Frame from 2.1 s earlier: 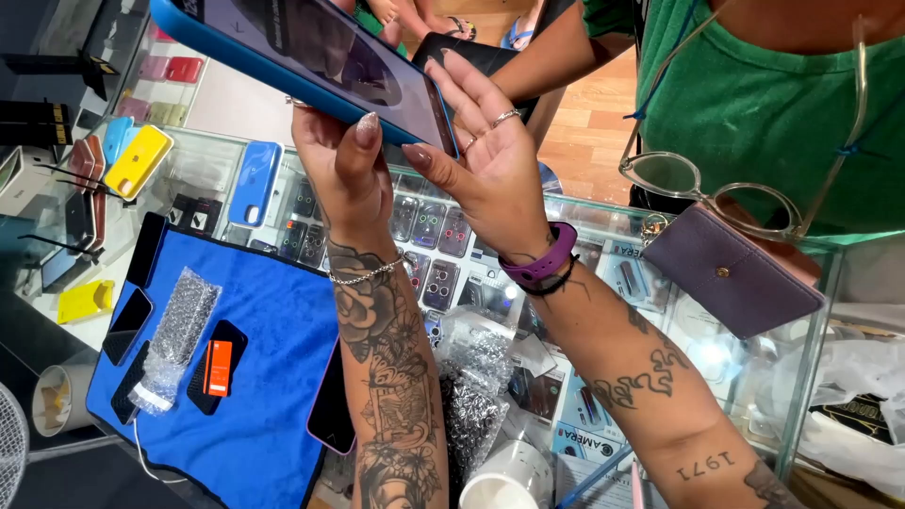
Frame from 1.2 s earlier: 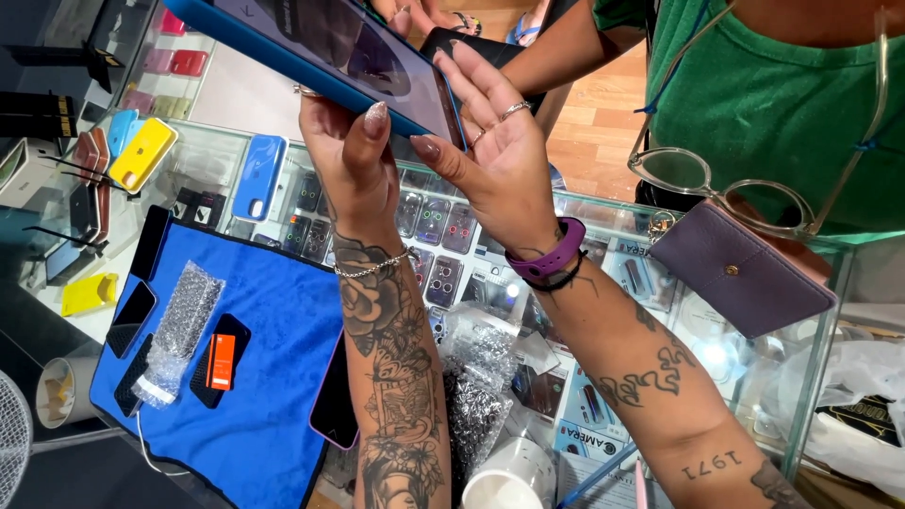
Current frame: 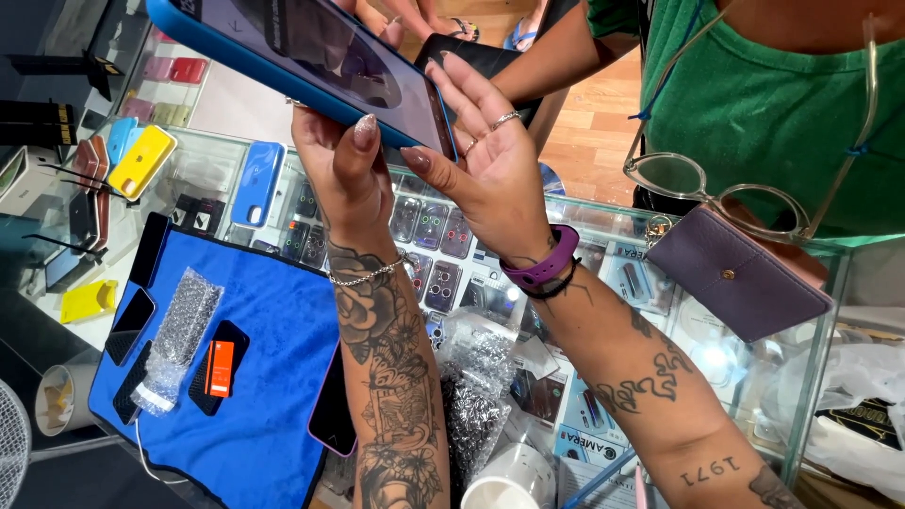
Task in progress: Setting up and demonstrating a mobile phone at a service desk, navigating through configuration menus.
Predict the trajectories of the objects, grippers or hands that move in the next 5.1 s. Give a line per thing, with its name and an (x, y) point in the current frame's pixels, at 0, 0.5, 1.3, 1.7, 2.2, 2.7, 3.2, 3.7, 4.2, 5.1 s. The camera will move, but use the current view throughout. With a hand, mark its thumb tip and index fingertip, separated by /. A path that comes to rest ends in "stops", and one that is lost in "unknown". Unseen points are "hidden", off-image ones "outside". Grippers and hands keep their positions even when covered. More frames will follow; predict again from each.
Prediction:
smartphone in blue case: (317, 59) (317, 62) (314, 67) (314, 65) (316, 65) (315, 67) (316, 68) (318, 82) (240, 125) outside
left hand: (370, 118)/(333, 49) (367, 121)/(335, 67) (365, 123)/(334, 69) (366, 122)/(335, 63) (369, 121)/(336, 47) (370, 120)/(343, 48) (364, 121)/(333, 62) (357, 136)/(335, 71) (273, 197)/(243, 85) outside
right hand: (410, 157)/(445, 62) (409, 158)/(443, 62) (407, 160)/(442, 68) (406, 161)/(442, 65) (406, 159)/(444, 65) (407, 158)/(442, 65) (405, 159)/(441, 66) (398, 168)/(436, 76) (343, 220)/(371, 108) outside

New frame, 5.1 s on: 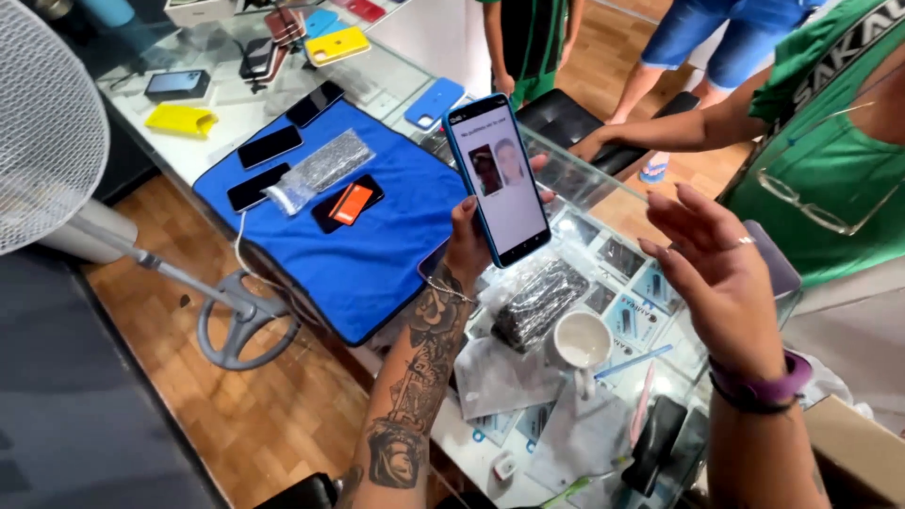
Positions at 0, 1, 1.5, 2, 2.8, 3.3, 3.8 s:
smartphone in blue case: (496, 180) (395, 335) (403, 269) (472, 270) (484, 289) (512, 313) (555, 391)
white mug: (580, 345) (580, 345) (580, 345) (582, 342) (566, 423) outside outside
left hand: (472, 200)/(512, 144) (356, 338)/(420, 307) (360, 259)/(421, 262) (438, 260)/(495, 261) (447, 285)/(507, 278) (484, 304)/(533, 298) (530, 366)/(581, 380)
right hand: (664, 254)/(679, 192) (443, 471)/(444, 431) (428, 341)/(432, 310) (531, 351)/(612, 321) (531, 437)/(591, 400) outside outside

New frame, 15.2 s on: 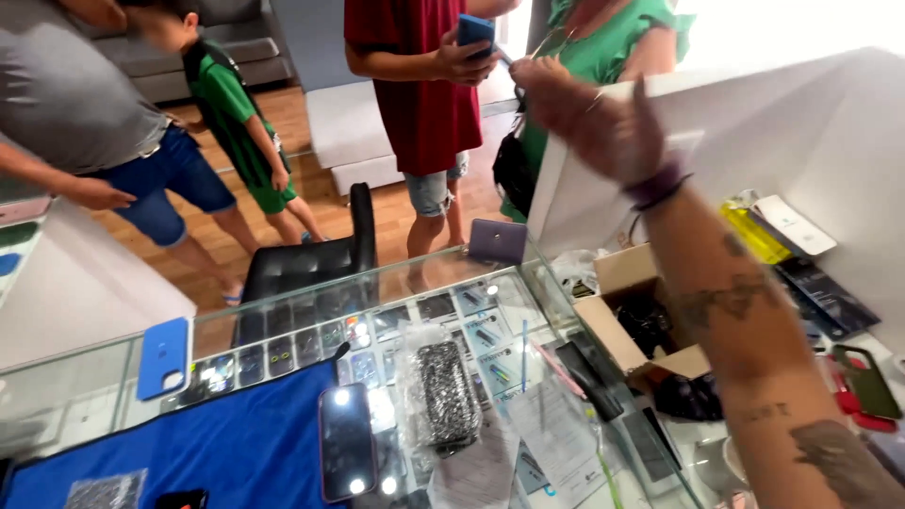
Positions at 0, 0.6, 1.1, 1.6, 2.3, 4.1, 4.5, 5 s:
right hand: (641, 72)/(536, 67) (672, 179)/(623, 188) (577, 455)/(567, 475) outside outside outside outside (577, 506)/outside

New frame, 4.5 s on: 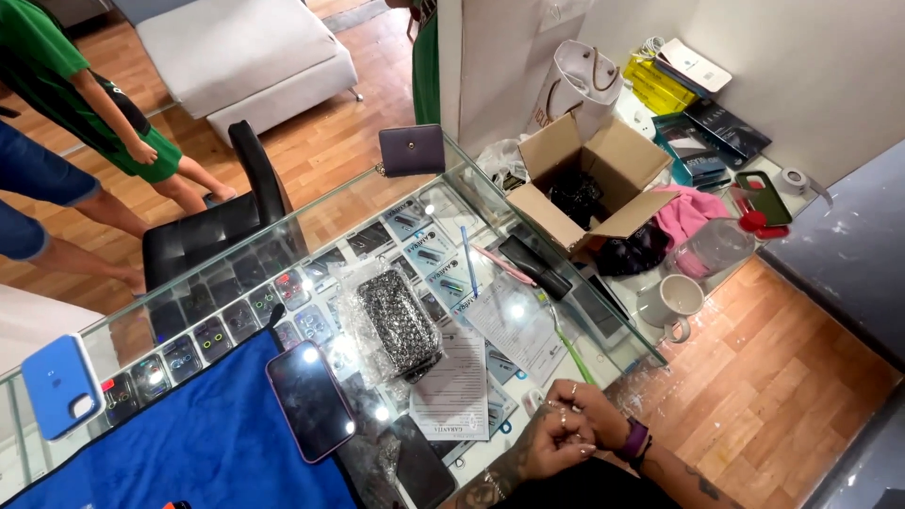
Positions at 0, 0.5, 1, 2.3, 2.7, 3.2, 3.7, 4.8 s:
left hand: (592, 443)/(588, 452) (592, 456)/(580, 463) (599, 468)/(590, 471) (597, 467)/(589, 468) (593, 464)/(587, 464) (594, 467)/(580, 464) (593, 468)/(576, 468) (591, 467)/(584, 470)
right hand: (554, 405)/(554, 412) (546, 390)/(552, 403) stops

